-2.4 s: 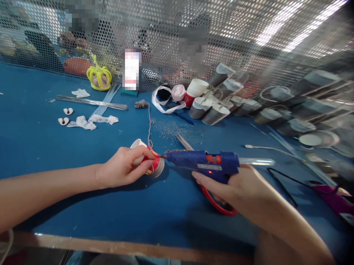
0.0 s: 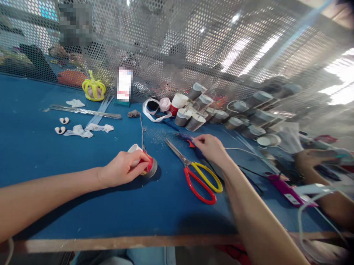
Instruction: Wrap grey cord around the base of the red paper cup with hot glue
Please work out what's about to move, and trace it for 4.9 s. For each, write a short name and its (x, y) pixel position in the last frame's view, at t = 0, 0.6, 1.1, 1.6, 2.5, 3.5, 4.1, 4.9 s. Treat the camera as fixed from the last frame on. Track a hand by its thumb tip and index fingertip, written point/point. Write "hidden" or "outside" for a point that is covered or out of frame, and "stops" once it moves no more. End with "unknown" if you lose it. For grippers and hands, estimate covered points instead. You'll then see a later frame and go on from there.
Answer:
red paper cup: (144, 161) (146, 166) (147, 167) (146, 168) (149, 172) (148, 168) (138, 152) (142, 154)
grey cord: (143, 133) (143, 133) (150, 139) (160, 137) (151, 142) (145, 138) (143, 132) (143, 131)
left hand: (146, 163)/(148, 165) (150, 176)/(151, 175) (147, 169)/(152, 167) (148, 161)/(150, 160) (148, 168)/(152, 166) (147, 161)/(149, 159) (140, 139)/(139, 139) (143, 147)/(144, 144)
right hand: (191, 141)/(192, 142) (153, 142)/(141, 163) (156, 146)/(156, 151) (167, 139)/(168, 147) (158, 145)/(159, 155) (147, 150)/(152, 160) (150, 150)/(152, 156) (152, 150)/(153, 156)

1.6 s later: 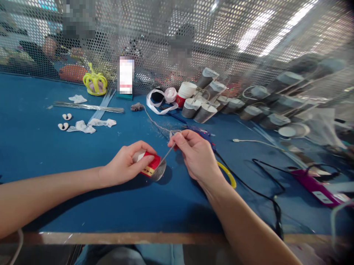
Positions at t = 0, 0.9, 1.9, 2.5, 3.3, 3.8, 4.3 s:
red paper cup: (150, 164) (153, 169) (151, 165) (142, 147) (146, 149) (145, 148) (150, 158)
grey cord: (165, 130) (156, 136) (149, 132) (146, 125) (145, 124) (145, 122) (144, 126)
left hand: (153, 156)/(154, 156) (152, 164)/(156, 162) (151, 157)/(153, 154) (143, 134)/(142, 134) (146, 142)/(148, 139) (149, 138)/(151, 132) (153, 152)/(159, 146)
right hand: (173, 133)/(174, 141) (163, 139)/(165, 149) (152, 145)/(157, 155) (154, 145)/(157, 151) (156, 144)/(158, 151) (159, 147)/(162, 150) (170, 134)/(152, 142)

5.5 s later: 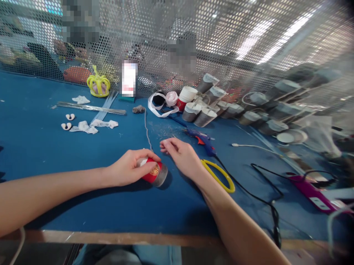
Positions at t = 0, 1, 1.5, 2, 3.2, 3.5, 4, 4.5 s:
red paper cup: (153, 171) (149, 156) stops
blue hot glue gun: (202, 138) (213, 126) (203, 154) (197, 165) (199, 166) (198, 168) (200, 164) (201, 163)
left hand: (155, 163)/(160, 164) (151, 156)/(155, 154) (150, 154)/(152, 151) (150, 152)/(153, 150) (150, 155)/(154, 153) (149, 154)/(153, 153) (150, 158)/(155, 156) (150, 158)/(156, 156)
right hand: (161, 140)/(159, 146) (203, 135)/(204, 132) (187, 165)/(196, 176) (189, 169)/(191, 181) (189, 171)/(192, 185) (189, 173)/(188, 182) (191, 170)/(200, 187) (189, 170)/(200, 180)

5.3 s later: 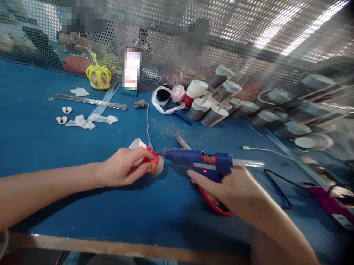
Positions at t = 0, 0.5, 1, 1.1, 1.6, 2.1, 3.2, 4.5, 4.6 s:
blue hot glue gun: (202, 163) (207, 165) (203, 163) (208, 165) (205, 168) (204, 175) hidden (197, 159) (195, 158)
left hand: (149, 163)/(153, 161) (148, 163)/(154, 162) (148, 163)/(153, 162) (149, 164)/(155, 161) (149, 158)/(154, 156) (150, 155)/(153, 153) (149, 159)/(154, 156) (149, 164)/(153, 164) (149, 164)/(153, 164)
right hand: (188, 169)/(194, 179) (190, 172)/(199, 182) (189, 171)/(196, 182) (191, 173)/(196, 180) (196, 177)/(200, 187) (192, 182)/(192, 193) unknown

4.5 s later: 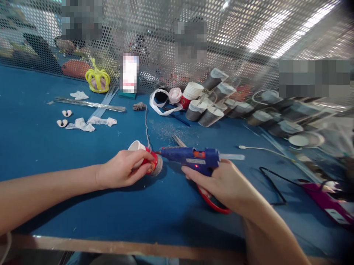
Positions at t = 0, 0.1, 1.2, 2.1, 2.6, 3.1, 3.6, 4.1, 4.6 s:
red paper cup: (147, 159) (147, 159) (148, 162) (149, 169) (154, 178) stops
blue hot glue gun: (194, 158) (193, 158) (204, 138) (212, 147) stops
grey cord: (147, 129) (147, 129) (147, 129) (170, 128) (163, 139) (156, 141) (154, 133) (153, 132) (151, 131)
left hand: (148, 164)/(152, 164) (149, 164)/(152, 164) (151, 173)/(155, 171) (153, 162)/(155, 159) (154, 176)/(157, 173) (152, 181)/(155, 183) (153, 183)/(156, 186) (150, 177)/(154, 180) (151, 175)/(159, 166)
right hand: (180, 167)/(202, 188) (179, 166)/(202, 187) (187, 134)/(190, 146) (184, 132)/(188, 139) (175, 135)/(178, 142) (165, 141)/(169, 148) (157, 148)/(161, 154) (151, 152)/(157, 159) (150, 153)/(155, 159)

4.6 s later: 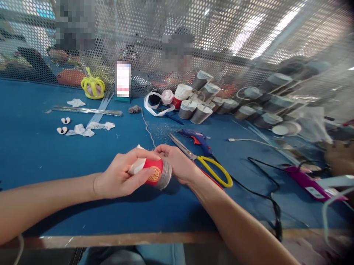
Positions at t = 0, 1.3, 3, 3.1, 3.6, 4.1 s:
red paper cup: (153, 170) (150, 161) (147, 159) stops
blue hot glue gun: (199, 138) (199, 138) (200, 133) (205, 128) (198, 154) (197, 162)
left hand: (151, 169)/(157, 160) (150, 156)/(158, 153) (147, 157)/(152, 154) (147, 158)/(153, 154) (146, 154)/(149, 151) (148, 153)/(150, 151)
right hand: (148, 151)/(153, 157) (167, 136)/(153, 145) (199, 139)/(201, 136) (201, 138)/(202, 135) (181, 162)/(190, 172) (181, 172)/(201, 187)

